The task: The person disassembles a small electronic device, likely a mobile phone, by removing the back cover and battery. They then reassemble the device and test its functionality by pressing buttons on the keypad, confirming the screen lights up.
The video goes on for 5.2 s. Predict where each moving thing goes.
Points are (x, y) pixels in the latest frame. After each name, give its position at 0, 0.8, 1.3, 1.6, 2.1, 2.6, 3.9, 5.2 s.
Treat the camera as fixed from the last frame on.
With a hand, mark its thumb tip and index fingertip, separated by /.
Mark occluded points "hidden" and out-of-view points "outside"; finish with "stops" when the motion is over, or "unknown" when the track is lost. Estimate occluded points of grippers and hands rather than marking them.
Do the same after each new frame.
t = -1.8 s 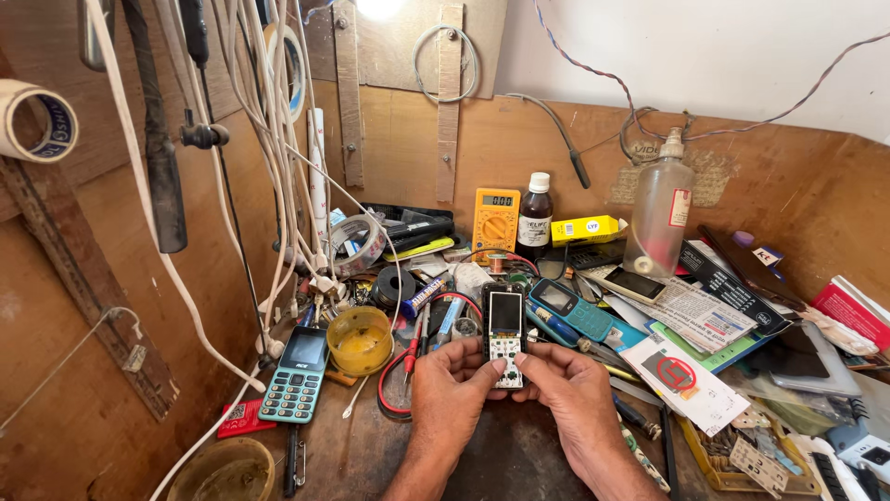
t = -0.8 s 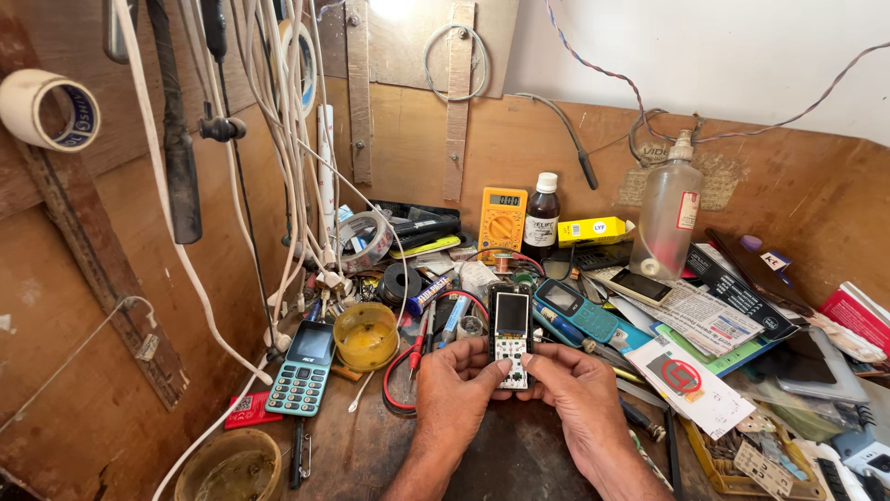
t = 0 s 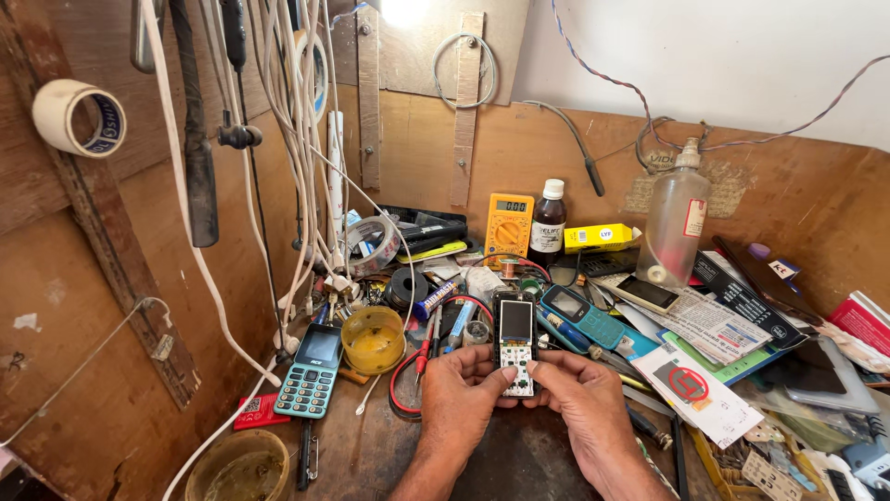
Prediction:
black phone with exposed keypad board: (516, 345) (516, 345) (515, 347) (512, 345) (512, 344) (512, 343) (516, 347) (532, 360)
right hand: (534, 364)/(525, 360) (534, 365)/(525, 359) (534, 365)/(525, 360) (532, 365)/(521, 361) (532, 364)/(520, 359) (532, 363)/(522, 359) (537, 356)/(549, 325) (531, 361)/(565, 295)

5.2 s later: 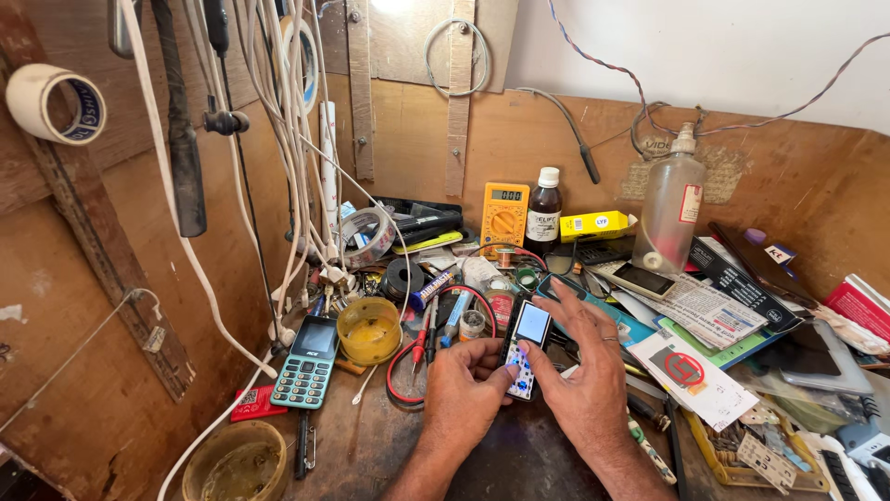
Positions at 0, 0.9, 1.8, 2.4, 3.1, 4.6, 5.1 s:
black phone with exposed keypad board: (527, 348) (529, 349) (519, 340) (501, 326) stops
left hand: (515, 367)/(511, 349) (517, 370)/(513, 350) (509, 358)/(505, 343) (500, 348)/(494, 332) (501, 346)/(502, 346) (488, 336)/(504, 342) (489, 338)/(505, 339)
right hand: (526, 349)/(559, 281) (526, 349)/(567, 280) (551, 336)/(579, 292) (516, 361)/(513, 353) (513, 362)/(509, 357) (521, 359)/(514, 355) (523, 359)/(515, 353)

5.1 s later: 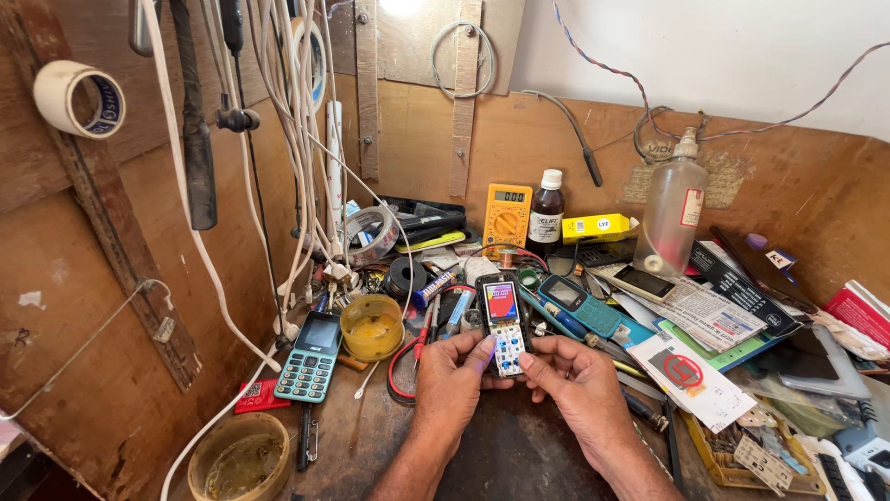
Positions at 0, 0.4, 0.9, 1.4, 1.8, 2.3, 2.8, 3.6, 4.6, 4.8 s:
left hand: (492, 337)/(507, 338) (493, 338)/(507, 339) (493, 340)/(505, 336) (492, 339)/(506, 336) (501, 345)/(509, 337) (503, 347)/(511, 339) (502, 347)/(510, 339) (507, 356)/(507, 338) stops

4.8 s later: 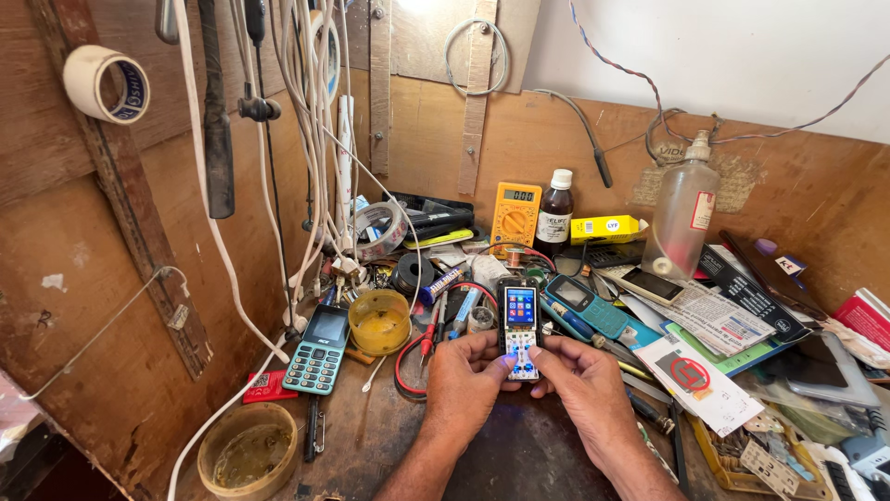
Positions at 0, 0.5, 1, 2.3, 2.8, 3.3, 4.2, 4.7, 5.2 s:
left hand: (512, 356)/(514, 335) (515, 357)/(517, 337) (513, 357)/(513, 337) (514, 356)/(515, 335) (513, 353)/(514, 334) (511, 354)/(513, 336) (506, 344)/(514, 331) (506, 349)/(512, 335) (499, 341)/(508, 329)
right hand: (533, 354)/(524, 350) (532, 349)/(527, 351) (533, 350)/(526, 351) (537, 351)/(526, 346) (535, 352)/(524, 346) (536, 352)/(525, 347) (539, 350)/(528, 347) (536, 353)/(524, 347) (548, 341)/(528, 348)

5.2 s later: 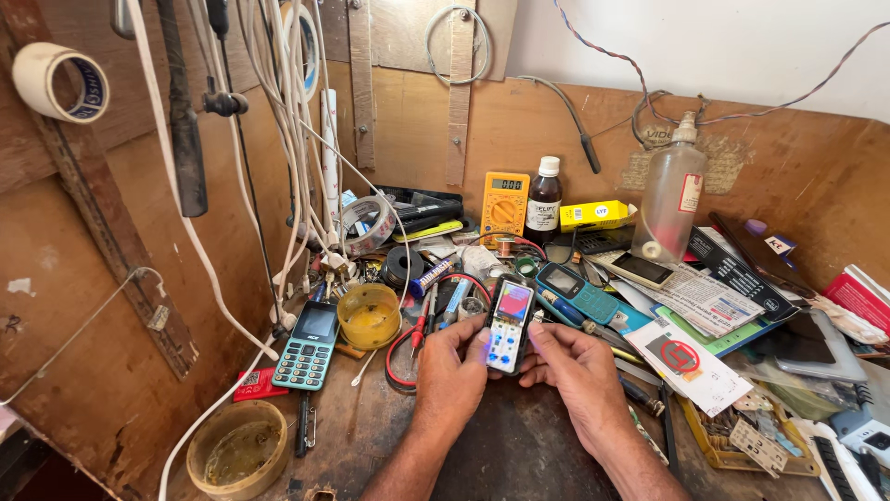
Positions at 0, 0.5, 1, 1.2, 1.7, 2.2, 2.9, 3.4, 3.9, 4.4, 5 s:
black phone with exposed keypad board: (509, 324) (508, 331) (513, 330) (511, 332) (494, 316) (503, 331) (504, 342) (505, 341) (511, 344) (501, 336) (504, 338)
left hand: (487, 332)/(497, 319) (517, 342)/(492, 306) (513, 365)/(493, 299) (517, 354)/(494, 302) (499, 319)/(504, 289) (489, 322)/(506, 315) (496, 327)/(509, 324) (499, 329)/(519, 321) (504, 333)/(524, 328) (494, 327)/(510, 319) (496, 327)/(513, 319)
right hand: (537, 330)/(517, 338) (537, 334)/(524, 338) (532, 336)/(519, 340) (533, 335)/(518, 342) (541, 324)/(531, 316) (526, 327)/(518, 318) (526, 326)/(522, 332) (535, 319)/(530, 312) (538, 315)/(541, 322) (588, 319)/(588, 313) (630, 371)/(644, 371)

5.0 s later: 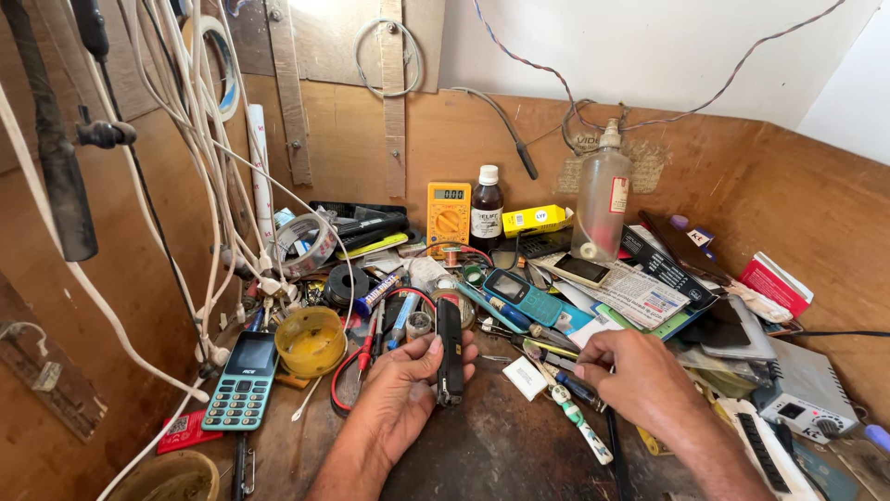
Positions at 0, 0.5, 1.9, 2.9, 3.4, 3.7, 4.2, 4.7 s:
black phone with exposed keypad board: (449, 351) (448, 350) (444, 349) (449, 351) (455, 352) (456, 354) (466, 370) (466, 368)
curved metal tweezers: hidden (536, 363) (508, 277) (503, 320) (499, 328) (498, 333) (513, 345) (509, 344)
left hand: (440, 341)/(458, 330) (439, 342)/(456, 330) (432, 337)/(453, 328) (431, 334)/(462, 326) (438, 337)/(470, 333) (439, 338)/(473, 336) (453, 355)/(482, 350) (453, 356)/(484, 347)
right hand: (574, 370)/(587, 368) (528, 344)/(533, 339) (517, 276)/(515, 269) (501, 328)/(496, 320) (491, 334)/(485, 322) (496, 337)/(491, 327) (505, 348)/(504, 354) (505, 346)/(500, 347)

